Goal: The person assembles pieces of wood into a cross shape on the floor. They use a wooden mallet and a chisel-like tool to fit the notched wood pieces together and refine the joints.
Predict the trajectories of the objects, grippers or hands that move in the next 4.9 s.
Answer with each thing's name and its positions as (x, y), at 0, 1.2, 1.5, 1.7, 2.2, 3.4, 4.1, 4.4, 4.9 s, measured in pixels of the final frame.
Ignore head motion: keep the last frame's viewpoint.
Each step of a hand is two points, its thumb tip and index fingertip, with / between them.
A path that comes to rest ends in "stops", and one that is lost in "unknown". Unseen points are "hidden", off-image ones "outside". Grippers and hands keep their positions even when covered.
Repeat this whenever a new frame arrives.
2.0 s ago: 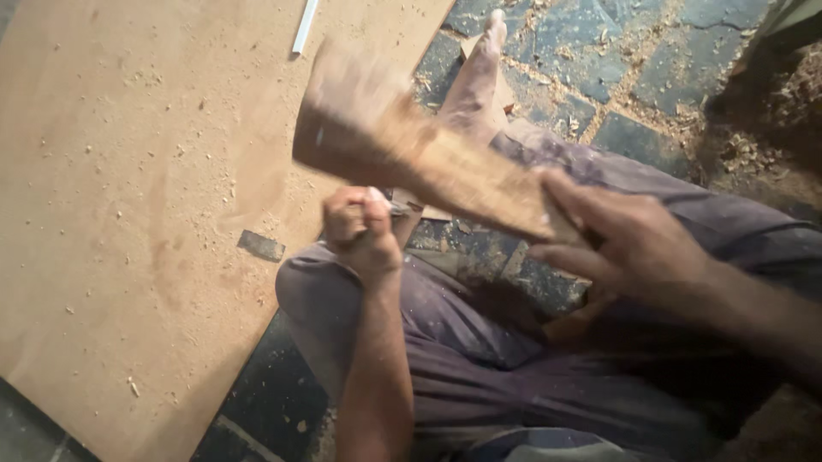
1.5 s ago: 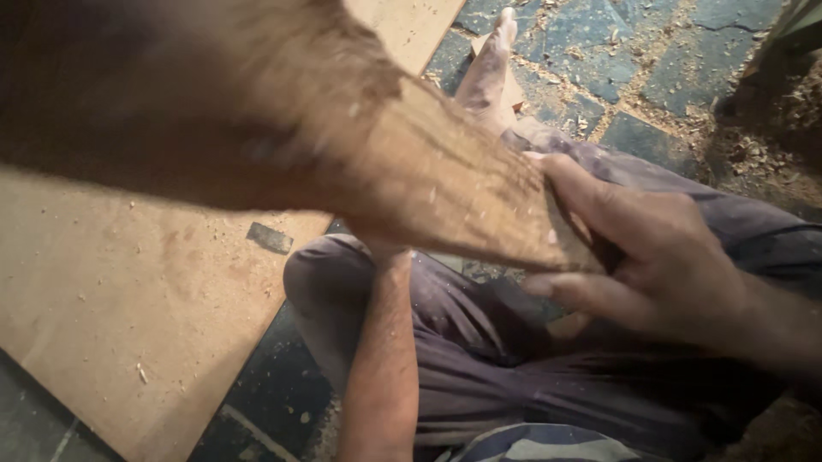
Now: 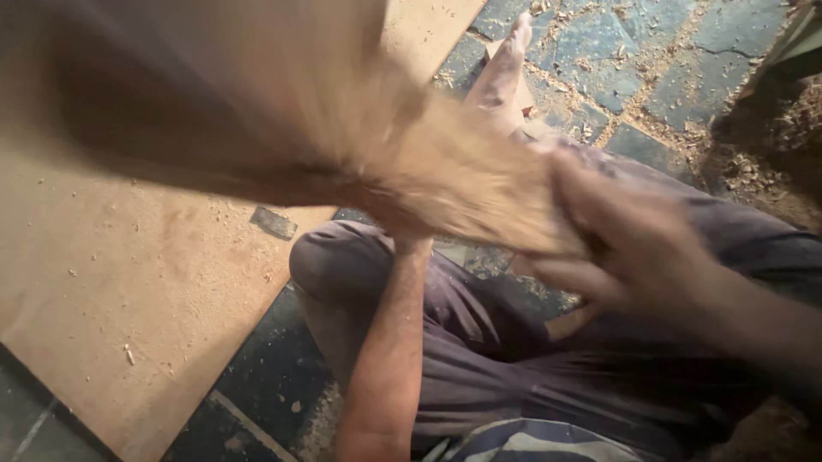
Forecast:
wooden mallet: (385, 154) (405, 184) (399, 168) (441, 173) (425, 194) (438, 174) (519, 150) (586, 127) (458, 180)
wood-handled chisel: hidden hidden hidden hidden hidden hidden (404, 191) (385, 183) (383, 182)
left hand: (418, 181)/(411, 185) (412, 183)/(395, 174) (417, 180)/(399, 166) (414, 170)/(391, 160) (384, 178)/(394, 160) (412, 179)/(412, 173) (414, 171)/(409, 179) (403, 150)/(394, 160) (427, 159)/(406, 151)
right hand: (509, 257)/(522, 179) (511, 265)/(485, 190) (519, 275)/(508, 187) (507, 249)/(491, 183) (502, 258)/(476, 198) (525, 248)/(498, 185) (557, 270)/(574, 164) (576, 237)/(618, 117) (501, 196)/(481, 132)

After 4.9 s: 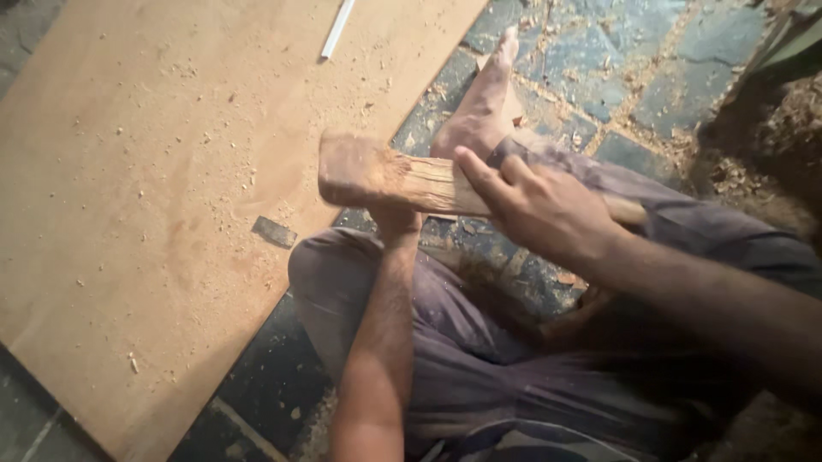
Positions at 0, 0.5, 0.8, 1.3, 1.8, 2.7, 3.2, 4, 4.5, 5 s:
wooden mallet: (443, 186) (577, 102) (563, 98) (481, 80) (467, 107) (480, 115) (467, 148) (449, 187) (441, 198) (516, 329)
wood-handled chisel: (374, 190) (371, 190) (377, 187) (388, 177) (354, 195) (385, 190) (381, 190) (382, 211) (375, 216) (350, 243)
left hand: (417, 167)/(397, 160) (386, 161)/(381, 173) (395, 165)/(385, 179) (407, 165)/(400, 169) (361, 172)/(359, 182) (399, 163)/(394, 179) (400, 172)/(390, 182) (396, 185)/(392, 176) (393, 198)/(386, 193) (334, 218)/(329, 212)
right hand: (484, 201)/(463, 140) (513, 193)/(521, 155) (479, 166)/(480, 143) (475, 183)/(488, 110) (508, 201)/(517, 103) (505, 212)/(530, 106) (501, 229)/(514, 138) (486, 231)/(482, 171) (470, 244)/(473, 181) (505, 353)/(503, 329)

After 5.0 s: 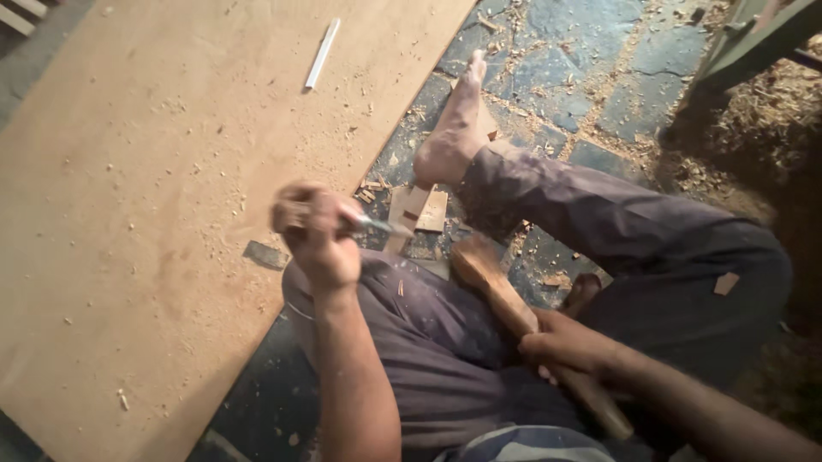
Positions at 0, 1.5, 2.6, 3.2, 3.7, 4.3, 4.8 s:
wooden mallet: (524, 323) (512, 301) stops
wood-handled chisel: (347, 221) (514, 159) stops
notched wooden bar: (408, 212) (427, 165) (443, 168) (445, 171) (441, 167) (450, 170) (449, 170)
notched wooden bar: (485, 122) (488, 119) (436, 158) (430, 161) (422, 158) (421, 157) (430, 164)
left hand: (328, 203)/(322, 198) (434, 198)/(418, 186) (441, 206)/(433, 189) (445, 210)/(438, 194) (443, 204)/(447, 186) (448, 209)/(450, 192) (448, 210)/(449, 190)
right hand: (516, 349)/(511, 325) (487, 166)/(497, 160) (502, 224)/(511, 182) (506, 220)/(511, 181) (493, 220)/(500, 180) (490, 219)/(496, 179) (492, 235)/(497, 187)

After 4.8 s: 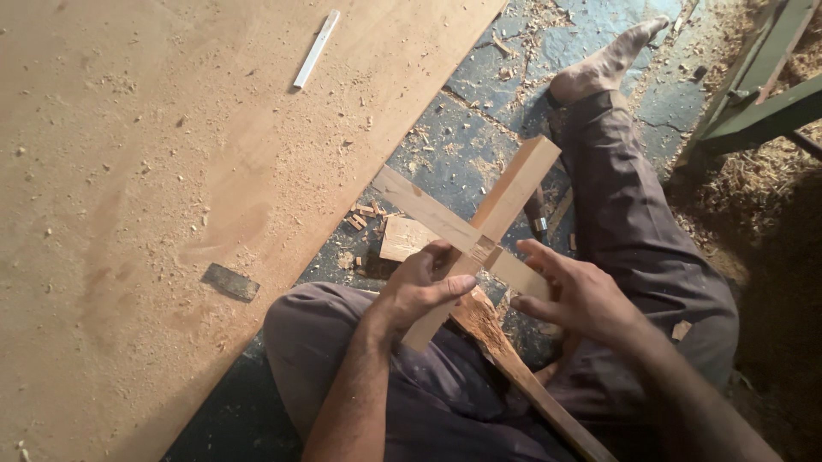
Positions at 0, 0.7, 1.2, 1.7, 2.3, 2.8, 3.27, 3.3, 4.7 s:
notched wooden bar: (482, 239) (458, 235) (469, 242) (478, 243) (481, 241) (474, 247) (469, 246) (467, 246) (519, 238)
notched wooden bar: (473, 241) (564, 209) (481, 216) (474, 228) (472, 230) (463, 250) (460, 252) (458, 251) (502, 237)
left hand: (474, 283)/(465, 247) (459, 264)/(452, 246) (457, 272)/(455, 237) (457, 278)/(459, 245) (459, 283)/(456, 241) (453, 262)/(464, 249) (453, 261)/(457, 244) (455, 259)/(458, 244) (514, 286)/(500, 248)
right hand: (514, 308)/(519, 249) (575, 305)/(559, 255) (522, 291)/(538, 234) (512, 280)/(524, 234) (509, 281)/(519, 238) (510, 281)/(502, 247) (509, 279)/(497, 247) (508, 278)/(498, 246) (523, 268)/(501, 248)

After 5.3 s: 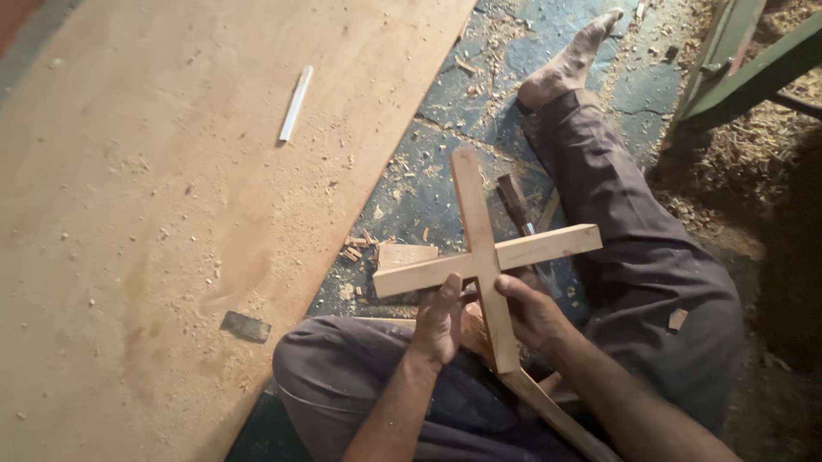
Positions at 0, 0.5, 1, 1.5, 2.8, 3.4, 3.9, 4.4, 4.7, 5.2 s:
notched wooden bar: (491, 259) (461, 257) (445, 252) (444, 255) (393, 202) (412, 219) (403, 224) (427, 235) (426, 237) (216, 305)
notched wooden bar: (484, 261) (460, 259) (445, 253) (441, 256) (396, 233) (400, 248) (397, 230) (428, 239) (426, 241) (237, 309)
left hand: (456, 280)/(469, 265) (430, 269)/(439, 256) (417, 266)/(430, 253) (433, 269)/(430, 256) (396, 228)/(376, 207) (410, 257)/(380, 217) (395, 244)/(388, 229) (415, 251)/(409, 230) (416, 252)/(408, 230) (220, 335)/(225, 309)
right hand: (502, 280)/(476, 276) (478, 288)/(468, 271) (460, 313)/(456, 266) (453, 324)/(457, 272) (483, 281)/(474, 266) (478, 290)/(469, 278) (499, 267)/(505, 245) (526, 257)/(512, 239) (525, 258)/(509, 240) (523, 273)/(547, 249)

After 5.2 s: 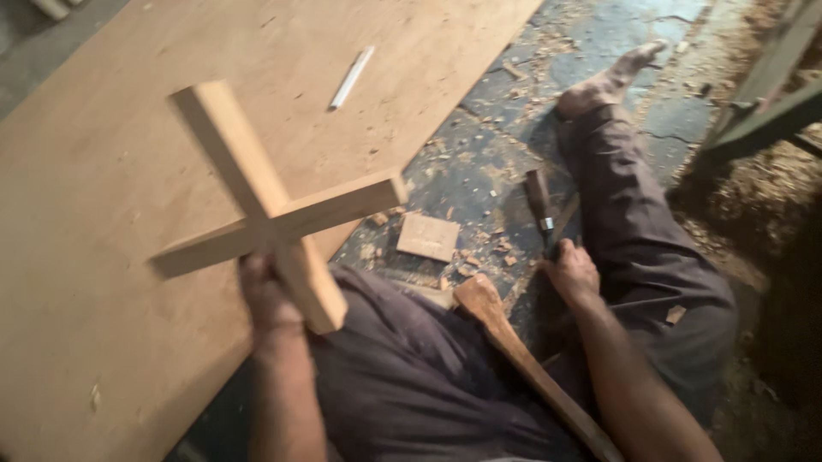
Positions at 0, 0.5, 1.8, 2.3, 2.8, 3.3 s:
wooden mallet: (529, 366) (529, 366) (439, 210) (443, 159) (409, 153) (435, 194)
wood-handled chisel: (546, 222) (546, 222) (546, 222) (546, 222) (458, 209) (492, 158)
notched wooden bar: (263, 218) (201, 425) (227, 448) (210, 428) (190, 415) (193, 414)
notched wooden bar: (280, 226) (197, 429) (235, 442) (236, 423) (213, 413) (215, 411)
left hand: (262, 243)/(269, 225) (194, 440)/(197, 432) (271, 425)/(227, 416) (262, 396)/(229, 395) (240, 392)/(208, 383) (235, 391)/(212, 382)
right hand: (534, 263)/(560, 244) (473, 248)/(483, 215) (468, 231)/(486, 228) (455, 185)/(483, 165) (427, 209)/(446, 193) (462, 175)/(473, 145)

